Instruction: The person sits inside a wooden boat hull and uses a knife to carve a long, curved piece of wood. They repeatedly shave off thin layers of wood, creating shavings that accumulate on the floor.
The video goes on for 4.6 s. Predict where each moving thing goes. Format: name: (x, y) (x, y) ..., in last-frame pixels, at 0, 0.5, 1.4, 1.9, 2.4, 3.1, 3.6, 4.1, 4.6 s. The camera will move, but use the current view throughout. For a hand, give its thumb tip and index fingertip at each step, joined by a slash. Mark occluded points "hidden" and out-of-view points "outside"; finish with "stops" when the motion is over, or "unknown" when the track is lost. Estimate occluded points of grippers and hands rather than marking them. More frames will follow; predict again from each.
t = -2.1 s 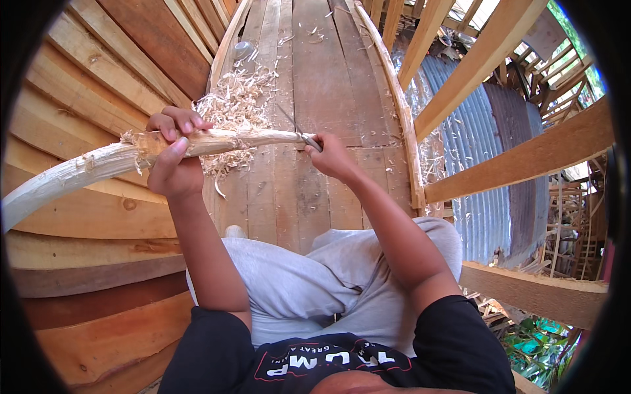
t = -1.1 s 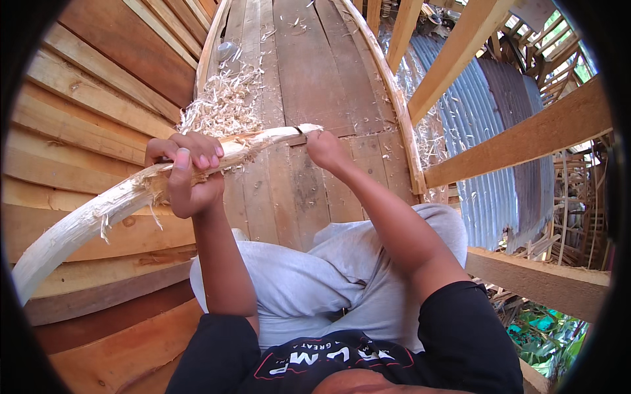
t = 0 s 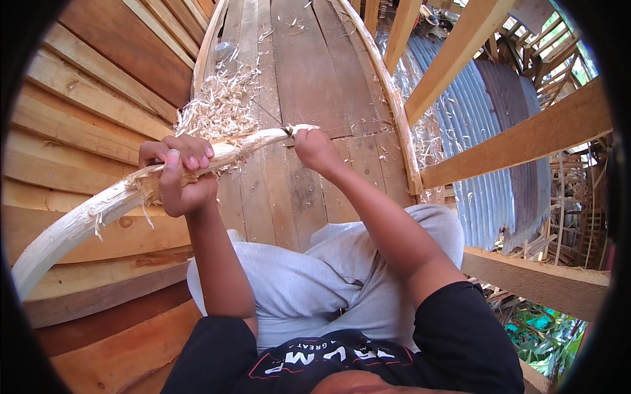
carving knife with dark handle: (286, 129) (275, 137) (294, 130) (288, 135) (308, 133) (302, 135) (267, 141) (303, 133) (274, 140)
left hand: (171, 160)/(171, 160) (162, 166)/(163, 166) (169, 165)/(168, 165) (182, 169)/(174, 167) (173, 171)/(167, 168) (182, 182)/(172, 175) (182, 182)/(173, 175) (182, 180)/(173, 176) (184, 185)/(172, 178)
right hand: (302, 130)/(303, 143) (298, 134)/(301, 149) (310, 130)/(312, 143) (304, 138)/(307, 145) (317, 137)/(319, 147) (309, 137)/(314, 152) (293, 134)/(298, 146) (309, 137)/(315, 145) (298, 134)/(306, 147)

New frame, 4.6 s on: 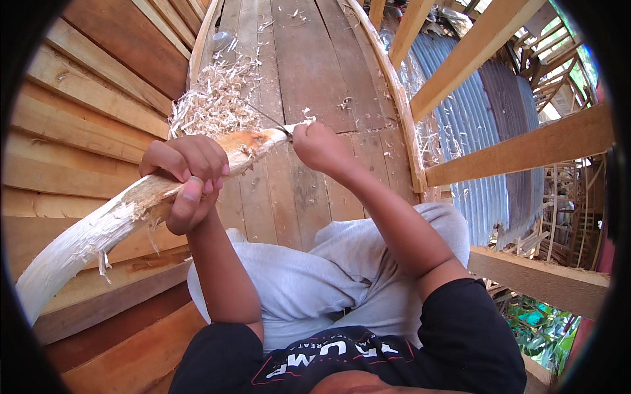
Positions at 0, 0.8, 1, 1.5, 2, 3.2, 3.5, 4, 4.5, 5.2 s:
long curved pale wooden stick: (170, 181) (171, 173) (170, 177) (166, 179) (165, 176) (152, 188) (150, 184) (149, 171) (156, 168) (160, 178)
carving knife with dark handle: (284, 131) (320, 125) (315, 128) (319, 126) (336, 113) (358, 110) (360, 93) (325, 105) (303, 126) (288, 128)
left hand: (196, 182)/(182, 173) (196, 176)/(180, 166) (198, 176)/(182, 167) (189, 174)/(176, 167) (189, 171)/(177, 165) (156, 187)/(145, 179) (158, 185)/(140, 169) (160, 165)/(121, 138) (139, 168)/(137, 167) (172, 183)/(151, 179)
right hand: (311, 126)/(317, 140) (334, 135)/(332, 137) (329, 135)/(329, 140) (335, 128)/(337, 135) (333, 112)/(341, 122) (357, 97)/(361, 117) (366, 85)/(358, 108) (326, 115)/(329, 121) (309, 128)/(316, 146) (308, 123)/(310, 144)

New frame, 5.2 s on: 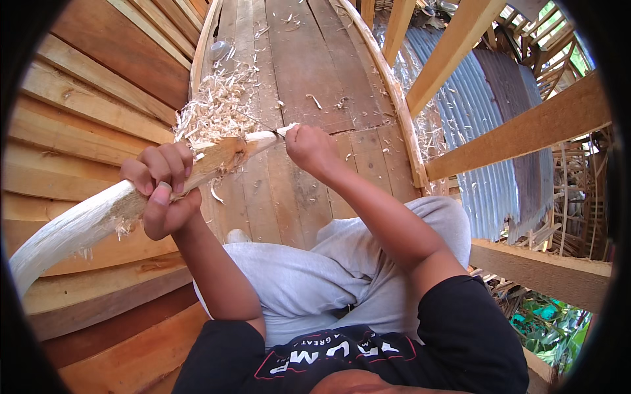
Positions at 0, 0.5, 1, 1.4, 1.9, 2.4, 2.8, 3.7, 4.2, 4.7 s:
long curved pale wooden stick: (154, 187) (156, 190) (154, 194) (154, 195) (156, 192) (151, 195) (153, 194) (156, 198) (156, 197) (157, 204)
carving knife with dark handle: (276, 134) (277, 134) (285, 134) (267, 138) (296, 132) (312, 120) (307, 125) (294, 120) (324, 108) (293, 128)
left hand: (164, 191)/(147, 189) (172, 197)/(152, 194) (170, 198)/(150, 194) (175, 203)/(155, 199) (175, 203)/(154, 198) (168, 203)/(149, 200) (169, 204)/(149, 201) (179, 209)/(158, 206) (178, 209)/(157, 206) (185, 219)/(164, 217)
right hand: (294, 127)/(299, 147) (295, 127)/(301, 147) (294, 127)/(301, 147) (297, 127)/(305, 146) (308, 125)/(314, 142) (319, 121)/(319, 136) (313, 123)/(310, 141) (300, 124)/(309, 144) (314, 105)/(319, 123) (300, 127)/(312, 139)

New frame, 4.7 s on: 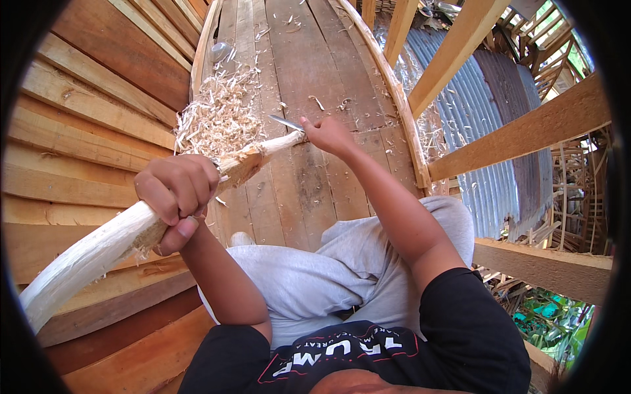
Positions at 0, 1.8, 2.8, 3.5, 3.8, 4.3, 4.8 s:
long curved pale wooden stick: (165, 204) (164, 203) (126, 154) (197, 123) (194, 125) (200, 115) (201, 111)
carving knife with dark handle: (299, 128) (310, 133) (260, 145) (260, 131) (259, 133) (263, 128) (265, 130)
left hand: (195, 220)/(173, 218) (193, 213)/(173, 211) (163, 241)/(149, 214) (253, 354)/(234, 340) (256, 355)/(234, 340) stops
right hand: (305, 127)/(317, 140) (310, 125)/(319, 146) (253, 169)/(263, 155) (258, 160)/(269, 153) (255, 162)/(272, 157) (261, 155)/(272, 150) (258, 158)/(278, 152)

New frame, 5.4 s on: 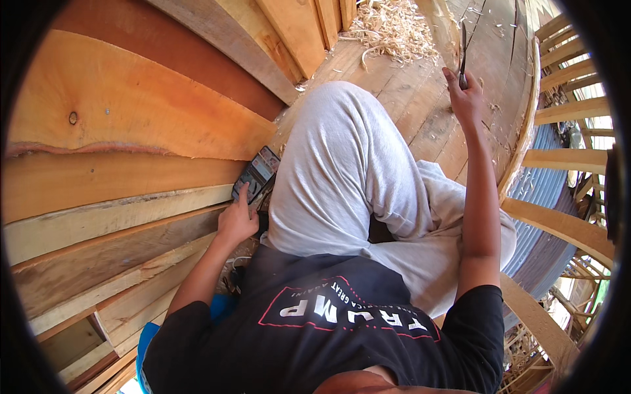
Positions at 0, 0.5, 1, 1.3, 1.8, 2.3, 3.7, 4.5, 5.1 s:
long curved pale wooden stick: (437, 14) outside outside outside (485, 2) (491, 15) (488, 30) (478, 21) (497, 39)
carving knife with dark handle: (462, 63) (447, 62) (473, 67) (468, 73) (473, 94) (467, 93) (469, 91) (468, 77) (475, 86)
left hand: (253, 212)/(241, 183) (295, 136)/(264, 81) outside outside (509, 23)/(494, 21) (506, 24)/(496, 18) (495, 52)/(490, 39) (486, 29)/(475, 18) (503, 61)/(497, 50)
right hand: (445, 72)/(449, 74) (435, 71)/(445, 67) (470, 78)/(466, 85) (470, 82)/(466, 85) (475, 103)/(472, 109) (481, 102)/(470, 116) (481, 97)/(466, 106) (485, 89)/(469, 102) (484, 102)/(472, 109)

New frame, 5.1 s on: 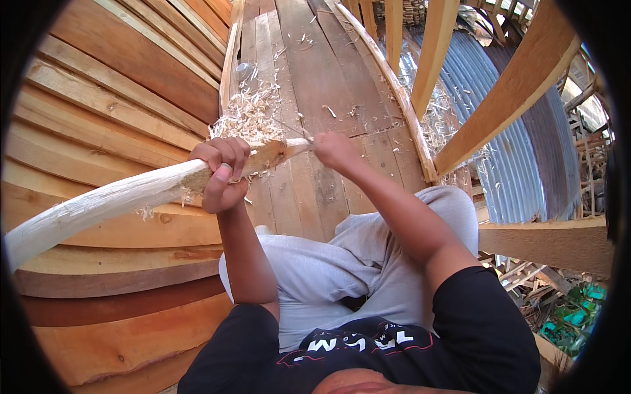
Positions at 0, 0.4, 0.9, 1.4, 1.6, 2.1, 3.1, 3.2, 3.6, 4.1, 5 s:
long curved pale wooden stick: (205, 171) (199, 174) (198, 174) (196, 177) (199, 173) (195, 175) (195, 179) (197, 177) (193, 177) (194, 178) (191, 169)
carving knife with dark handle: (306, 136) (298, 140) (316, 143) (313, 144) (313, 140) (319, 141) (310, 144) (320, 142) (322, 142) (299, 146) (292, 147)
left hand: (226, 172)/(218, 171) (217, 173)/(208, 171) (216, 173)/(208, 172) (216, 175)/(207, 175) (219, 173)/(211, 173) (219, 170)/(211, 173) (213, 179)/(206, 178) (216, 178)/(208, 177) (206, 177)/(199, 178) (206, 182)/(199, 182) (186, 159)/(185, 168)
right hand: (320, 139)/(326, 149) (310, 141)/(315, 154) (327, 137)/(332, 148) (318, 140)/(327, 152) (323, 137)/(330, 150) (325, 136)/(335, 149) (318, 136)/(328, 151) (328, 134)/(337, 149) (333, 137)/(341, 151) (312, 140)/(322, 155) (307, 140)/(314, 157)

